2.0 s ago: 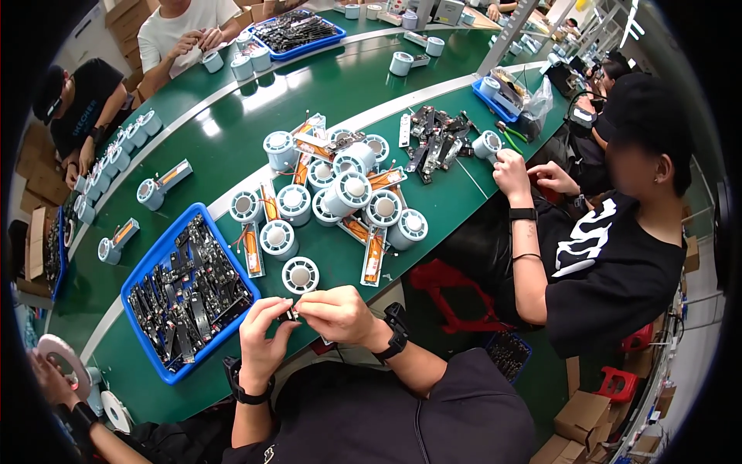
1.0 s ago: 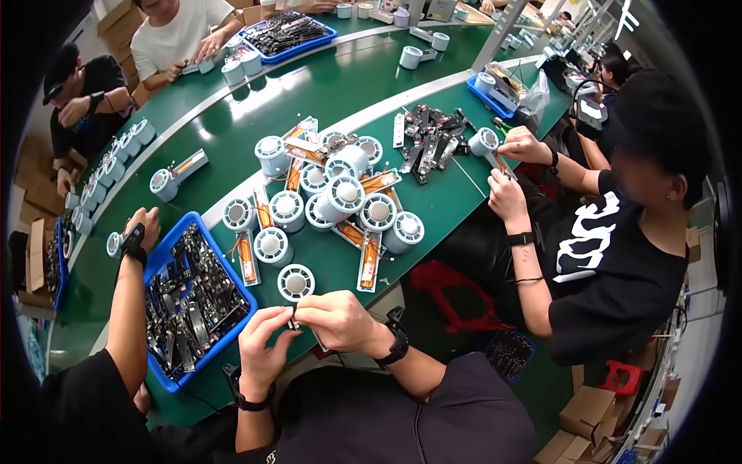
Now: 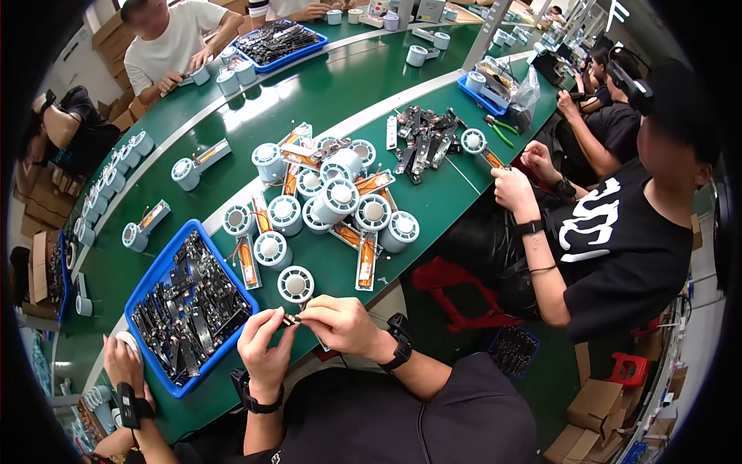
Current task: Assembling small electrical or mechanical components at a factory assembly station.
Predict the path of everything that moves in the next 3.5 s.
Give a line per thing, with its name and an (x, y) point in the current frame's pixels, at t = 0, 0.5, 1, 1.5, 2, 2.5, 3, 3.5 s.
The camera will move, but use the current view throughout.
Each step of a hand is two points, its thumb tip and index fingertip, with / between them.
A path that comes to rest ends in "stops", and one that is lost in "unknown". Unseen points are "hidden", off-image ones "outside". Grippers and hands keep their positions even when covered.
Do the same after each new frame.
light blue handheld fan with open handle: (298, 292) (299, 290) (304, 275) (311, 298) (303, 296) (313, 284) (314, 283) (320, 280)
narrow black circuit board: (291, 319) (292, 320) (287, 331) (305, 330) (303, 322) (315, 309) (312, 305) (318, 306)
left hand: (291, 326)/(281, 311) (295, 326)/(283, 310) (308, 327)/(299, 310) (306, 337)/(300, 319) (308, 331)/(300, 312) (319, 324)/(309, 303) (321, 316)/(312, 292) (319, 318)/(316, 301)
right hand: (304, 323)/(300, 312) (297, 319)/(297, 314) (286, 298)/(282, 288) (314, 309)/(309, 306) (314, 309)/(307, 305) (325, 298)/(321, 295) (317, 301)/(316, 295) (330, 294)/(326, 292)

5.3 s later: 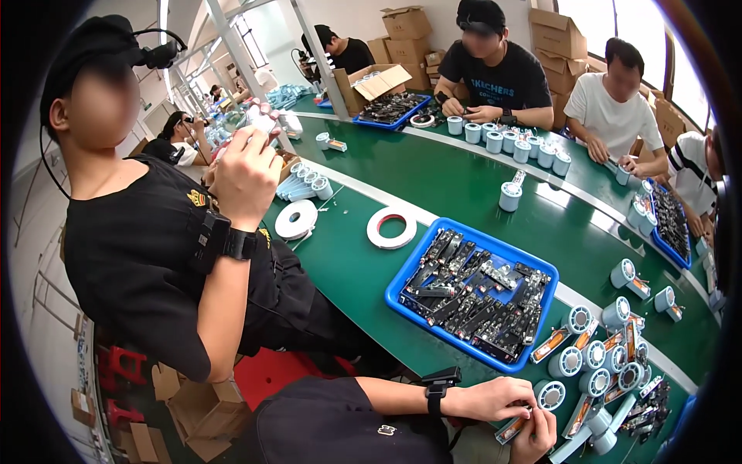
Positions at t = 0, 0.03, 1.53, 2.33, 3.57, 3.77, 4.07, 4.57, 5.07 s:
light blue handheld fan with open handle: (541, 404) (541, 404) (541, 403) (537, 404) (541, 408) (544, 407) (541, 403) (533, 426) (536, 434)
narrow black circuit board: (525, 409) (525, 410) (527, 411) (528, 432) (532, 437) (533, 436) (528, 433) (535, 439) (539, 440)
left hand: (523, 417)/(531, 408) (523, 417)/(531, 408) (522, 423)/(525, 412) (456, 293)/(450, 275) (369, 232)/(381, 215) (417, 269)/(413, 252) (522, 409)/(535, 404) (522, 427)/(525, 421) (530, 436)/(528, 421)
right hand: (530, 412)/(535, 408) (530, 412)/(534, 408) (529, 417)/(536, 422) (517, 428)/(519, 430) (522, 431)/(521, 432) (524, 430)/(522, 431) (526, 429)/(525, 427) (525, 439)/(533, 443) (538, 436)/(548, 431)

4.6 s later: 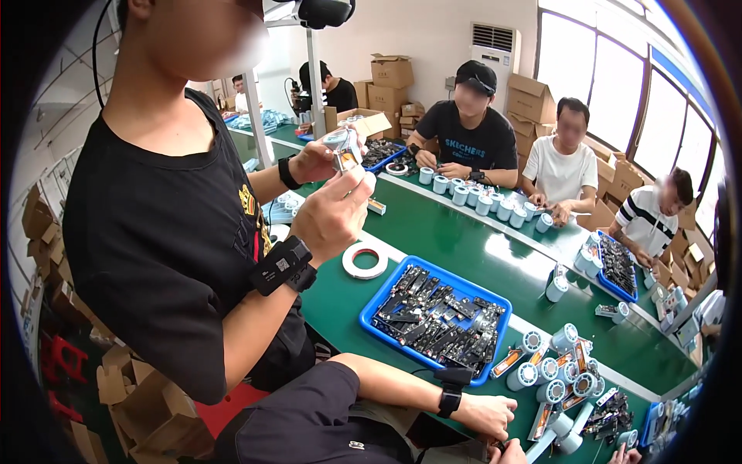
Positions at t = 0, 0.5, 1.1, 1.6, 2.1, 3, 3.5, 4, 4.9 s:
light blue handheld fan with open handle: (499, 435) (504, 440) (498, 427) (498, 426) (498, 434) (490, 427) (473, 415) (472, 409) (478, 398)
narrow black circuit board: (503, 445) (507, 444) (506, 446) (507, 443) (503, 442) (495, 446) (480, 430) (473, 428) (478, 432)
light blue handheld fan with orange battery: (344, 151) (344, 151) (344, 151) (344, 151) (344, 151) (344, 151) (371, 196) (539, 252) (604, 445)
left hand: (487, 438)/(489, 432) (497, 443)/(494, 431) (496, 442)/(495, 433) (498, 442)/(497, 435) (493, 437)/(501, 428) (458, 295)/(458, 281) (405, 236)/(386, 221) (512, 277)/(507, 261) (567, 458)/(578, 452)
right hand: (494, 446)/(501, 450) (507, 441)/(515, 436) (503, 449)/(507, 442) (502, 444)/(506, 438) (502, 447)/(508, 435) (485, 442)/(496, 434) (473, 439)/(485, 428) stops

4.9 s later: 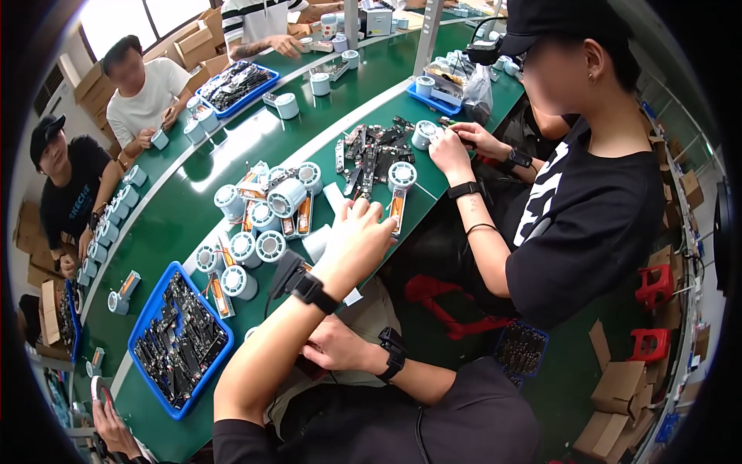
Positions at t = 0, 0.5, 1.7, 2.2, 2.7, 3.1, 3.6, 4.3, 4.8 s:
light blue handheld fan with open handle: (255, 338) (287, 348) (260, 342) (271, 340) (259, 334) (266, 342) (261, 345) (140, 258) (129, 262)
narrow black circuit board: (293, 343) (289, 345) (252, 354) (273, 352) (243, 348) (241, 350) (235, 359) (164, 292) (131, 249)
light blue handheld fan with open handle: (122, 296) (122, 296) (122, 296) (122, 296) (122, 296) (122, 296) (122, 296) (122, 296) (261, 296)
left hand: (389, 238)/(389, 223) (298, 356)/(290, 335) (303, 341)/(297, 332) (291, 341)/(292, 334) (293, 346)/(292, 339) (295, 358)/(295, 347) (286, 356)/(282, 352) (164, 226)/(158, 224) (219, 306)/(224, 269)
right hand: (303, 348)/(292, 337) (307, 348)/(298, 336) (321, 332)/(307, 319) (317, 339)/(310, 323) (310, 344)/(301, 325) (322, 346)/(307, 333) (325, 338)/(315, 322) (294, 329)/(320, 336) (310, 329)/(310, 319)

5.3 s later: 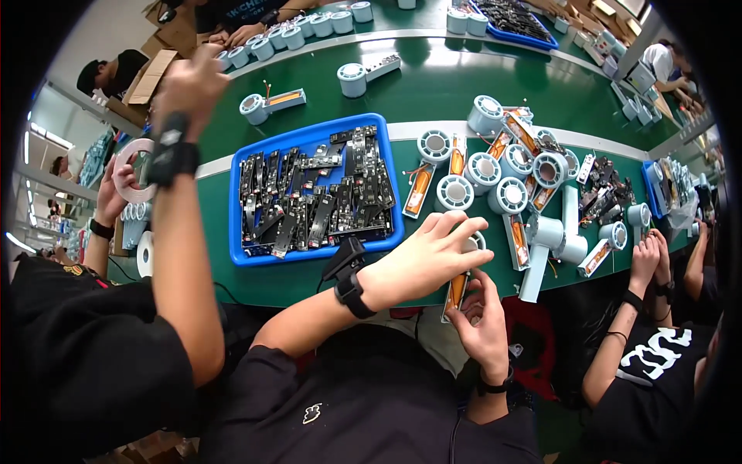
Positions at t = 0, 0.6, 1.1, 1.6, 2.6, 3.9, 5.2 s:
light blue handheld fan with open handle: (465, 262) (462, 253) (451, 253) (459, 253) stops
narrow black circuit board: hidden hidden (373, 213) (434, 282) hidden (427, 279) (432, 259)
left hand: (455, 257)/(484, 246) (384, 205)/(399, 192) (404, 220)/(411, 192) (448, 297)/(448, 273) (426, 269)/(440, 251) (438, 285)/(441, 279) (425, 265)/(448, 250)
right hand: (448, 313)/(470, 273) (456, 299)/(480, 258) (470, 304)/(480, 276) (463, 280)/(459, 269) (442, 274)/(444, 266) (445, 270)/(460, 265) (448, 265)/(450, 256)

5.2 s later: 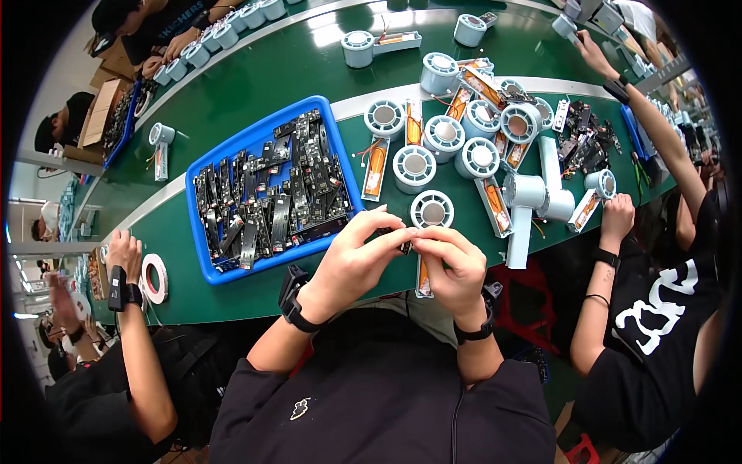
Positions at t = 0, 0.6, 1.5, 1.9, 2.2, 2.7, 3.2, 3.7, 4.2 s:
narrow black circuit board: (400, 244) (407, 250) (404, 220) (402, 208) (405, 203) (405, 208) (399, 203) (404, 205) (398, 213)
left hand: (395, 250)/(416, 231) (408, 263)/(420, 235) (413, 260)/(426, 238) (413, 266)/(436, 247) (412, 258)/(431, 244) (417, 260)/(432, 248) (418, 252)/(432, 240) (412, 256)/(431, 245) (422, 259)/(433, 241)
right hand: (419, 245)/(419, 238) (427, 250)/(427, 246) (439, 244)/(448, 226) (434, 254)/(433, 245) (431, 253)/(427, 245) (432, 251)/(427, 245) (431, 251)/(424, 241) (430, 249)/(425, 243) (435, 246)/(431, 243)

